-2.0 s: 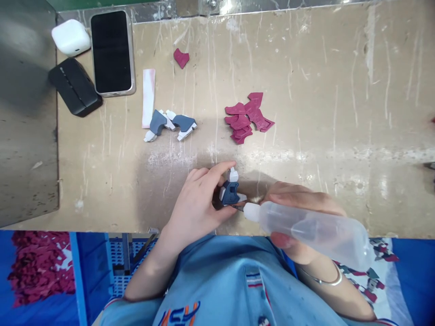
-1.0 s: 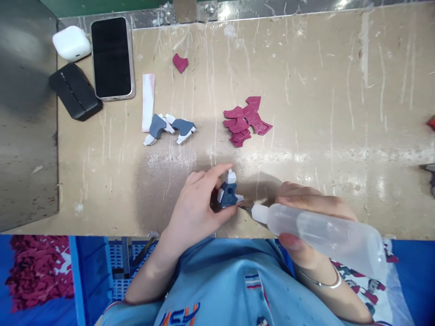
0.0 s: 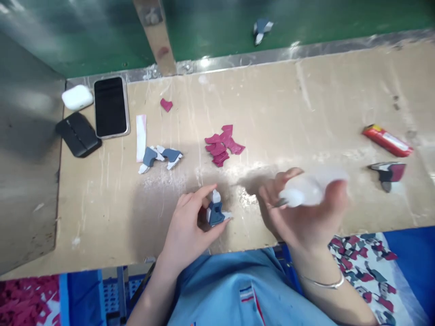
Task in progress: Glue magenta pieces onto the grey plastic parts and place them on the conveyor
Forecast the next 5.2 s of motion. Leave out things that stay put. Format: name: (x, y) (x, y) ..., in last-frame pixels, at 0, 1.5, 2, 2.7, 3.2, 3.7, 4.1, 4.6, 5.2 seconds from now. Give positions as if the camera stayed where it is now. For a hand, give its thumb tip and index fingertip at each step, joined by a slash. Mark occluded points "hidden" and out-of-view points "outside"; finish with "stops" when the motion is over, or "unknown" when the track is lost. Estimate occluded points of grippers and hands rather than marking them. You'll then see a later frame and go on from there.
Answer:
clear glue bottle: (311, 189) (337, 159) stops
grey and white plastic part: (216, 212) (220, 204) (222, 202) (222, 210) (237, 211) (234, 212) (241, 219) (246, 232) (267, 224)
magenta plastic piece: (237, 149) (221, 209) (225, 205) (217, 213) (231, 220) (235, 220) (235, 215) (240, 222) (260, 215)
left hand: (219, 213)/(219, 187) (224, 212)/(217, 178) (228, 219)/(217, 175) (234, 224)/(220, 183) (232, 221)/(234, 210) (233, 218)/(227, 208) (253, 266)/(229, 198) (229, 228)/(240, 230) (258, 234)/(253, 214)
right hand: (324, 176)/(283, 184) (239, 216)/(221, 213) (239, 214)/(216, 218) (231, 222)/(235, 230) (233, 218)/(239, 196) (230, 219)/(227, 209) (240, 231)/(233, 207) (245, 249)/(241, 230) (273, 240)/(268, 223)

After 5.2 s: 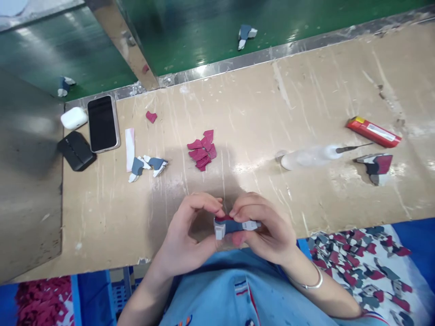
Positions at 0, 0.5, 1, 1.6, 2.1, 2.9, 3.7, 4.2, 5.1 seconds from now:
clear glue bottle: (309, 157) (309, 157) (309, 157) (309, 157) (277, 179) (252, 194) (243, 206) (240, 212) (261, 206)
grey and white plastic part: (233, 226) (350, 186) (347, 170) stops
grey and white plastic part: (246, 35) (246, 35) (206, 33) (200, 216) (193, 203) stops
magenta plastic piece: (224, 218) (301, 188) (353, 168) stops
left hand: (230, 235)/(218, 218) (238, 154)/(253, 127) (221, 34)/(214, 27) (197, 206)/(189, 212) (203, 210)/(202, 187) (215, 210)/(205, 189) (213, 208)/(204, 192) (206, 203)/(204, 193) (208, 206)/(198, 201)
right hand: (233, 241)/(232, 226) (333, 189)/(343, 185) (365, 182)/(362, 183) (404, 182)/(294, 176) (272, 180)/(257, 179) (223, 199)/(231, 188) (213, 213)/(221, 193) (210, 221)/(218, 201) (225, 211)/(236, 200)

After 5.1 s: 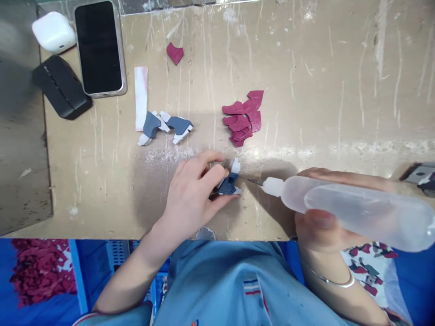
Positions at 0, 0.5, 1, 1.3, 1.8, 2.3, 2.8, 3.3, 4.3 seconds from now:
clear glue bottle: (353, 207) (320, 198) (355, 182) (420, 141) (431, 142) stops
grey and white plastic part: (229, 182) (228, 182) (226, 181) (212, 190) (217, 186) (220, 183) (219, 186) (216, 183) (230, 190)
magenta plastic piece: (256, 97) (256, 97) (256, 97) (256, 97) (249, 101) (239, 186) (223, 187) (220, 186) (225, 190)
left hand: (235, 189)/(225, 182) (236, 192)/(223, 186) (232, 190)/(226, 174) (224, 193)/(218, 157) (223, 191)/(218, 159) (227, 192)/(217, 158) (224, 196)/(219, 160) (216, 194)/(221, 164) (243, 201)/(233, 167)
right hand: (298, 207)/(291, 189) (274, 201)/(277, 178) (357, 182)/(317, 169) outside/(401, 130) (260, 106)/(239, 100) (249, 187)/(238, 184) (239, 203)/(220, 198) (229, 197)/(213, 201) (235, 205)/(244, 214)

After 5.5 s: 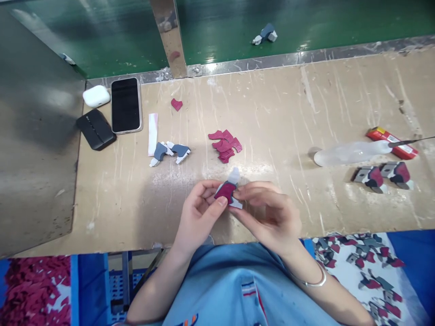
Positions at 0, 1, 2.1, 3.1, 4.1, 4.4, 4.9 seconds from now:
clear glue bottle: (351, 153) (351, 153) (351, 153) (282, 205) (284, 210) (283, 214) (296, 211)
grey and white plastic part: (228, 192) (286, 186) (337, 189) stops
grey and white plastic part: (265, 34) (265, 34) (228, 169) (218, 193) stops
magenta plastic piece: (226, 192) (282, 192) (340, 188) stops
left hand: (231, 196)/(225, 190) (259, 174)/(258, 147) (209, 182)/(204, 173) (231, 205)/(220, 172) (230, 204)/(225, 171) (223, 208)/(224, 170) (229, 204)/(223, 171)
right hand: (231, 207)/(244, 205) (282, 189)/(280, 181) (373, 188)/(373, 182) (239, 209)/(252, 187) (241, 205)/(248, 189) (245, 215)/(248, 195) (259, 206)/(260, 192)

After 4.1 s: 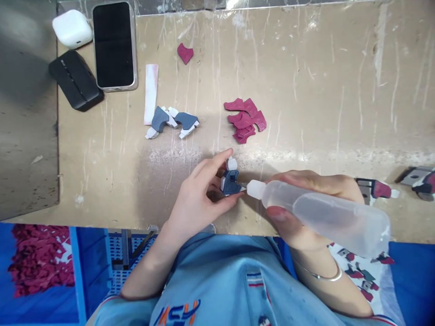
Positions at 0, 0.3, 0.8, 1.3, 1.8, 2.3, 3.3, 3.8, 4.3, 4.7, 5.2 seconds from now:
clear glue bottle: (322, 215) (322, 220) (346, 220) (343, 213) (341, 213) (331, 210) (416, 128) stops
grey and white plastic part: (231, 180) (231, 180) (231, 179) (232, 180) (234, 181) (235, 181) (231, 190) (231, 186) (226, 182) (226, 181) (228, 178)
magenta plastic piece: (259, 120) (259, 120) (259, 120) (259, 120) (259, 120) (259, 120) (249, 122) (240, 181) (231, 184) (230, 185) (228, 182)
left hand: (239, 193)/(240, 153) (230, 196)/(239, 151) (238, 192)/(237, 153) (235, 193)/(240, 154) (235, 193)/(241, 155) (232, 193)/(240, 155) (229, 192)/(227, 159) (240, 198)/(234, 158) (229, 196)/(232, 157) (229, 194)/(230, 156) (235, 196)/(227, 152)
right hand: (261, 200)/(273, 180) (266, 214)/(272, 188) (288, 206)/(290, 186) (275, 203)/(284, 181) (278, 198)/(286, 172) (275, 199)/(281, 179) (256, 120)/(249, 121) (257, 188)/(240, 197) (241, 196)/(225, 196) stops

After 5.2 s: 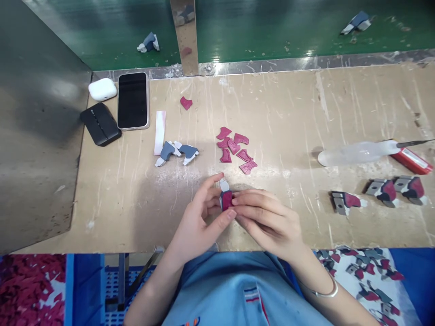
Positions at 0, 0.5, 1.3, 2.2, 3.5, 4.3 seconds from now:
grey and white plastic part: (226, 197) (228, 200) (237, 203) (255, 214) (340, 238) (409, 232)
grey and white plastic part: (357, 23) (357, 23) (357, 23) (357, 23) (357, 23) (220, 20)
magenta plastic piece: (227, 200) (224, 201) (238, 213) (257, 216) hidden outside
left hand: (234, 212)/(224, 174) (238, 207)/(223, 177) (236, 211)/(235, 178) (255, 210)/(245, 203) (316, 245)/(353, 250) (241, 18)/(226, 27)
right hand: (236, 212)/(226, 213) (238, 210)/(229, 208) (236, 213)/(233, 191) (248, 229)/(248, 200) (368, 267)/(329, 234) (383, 232)/(422, 232)

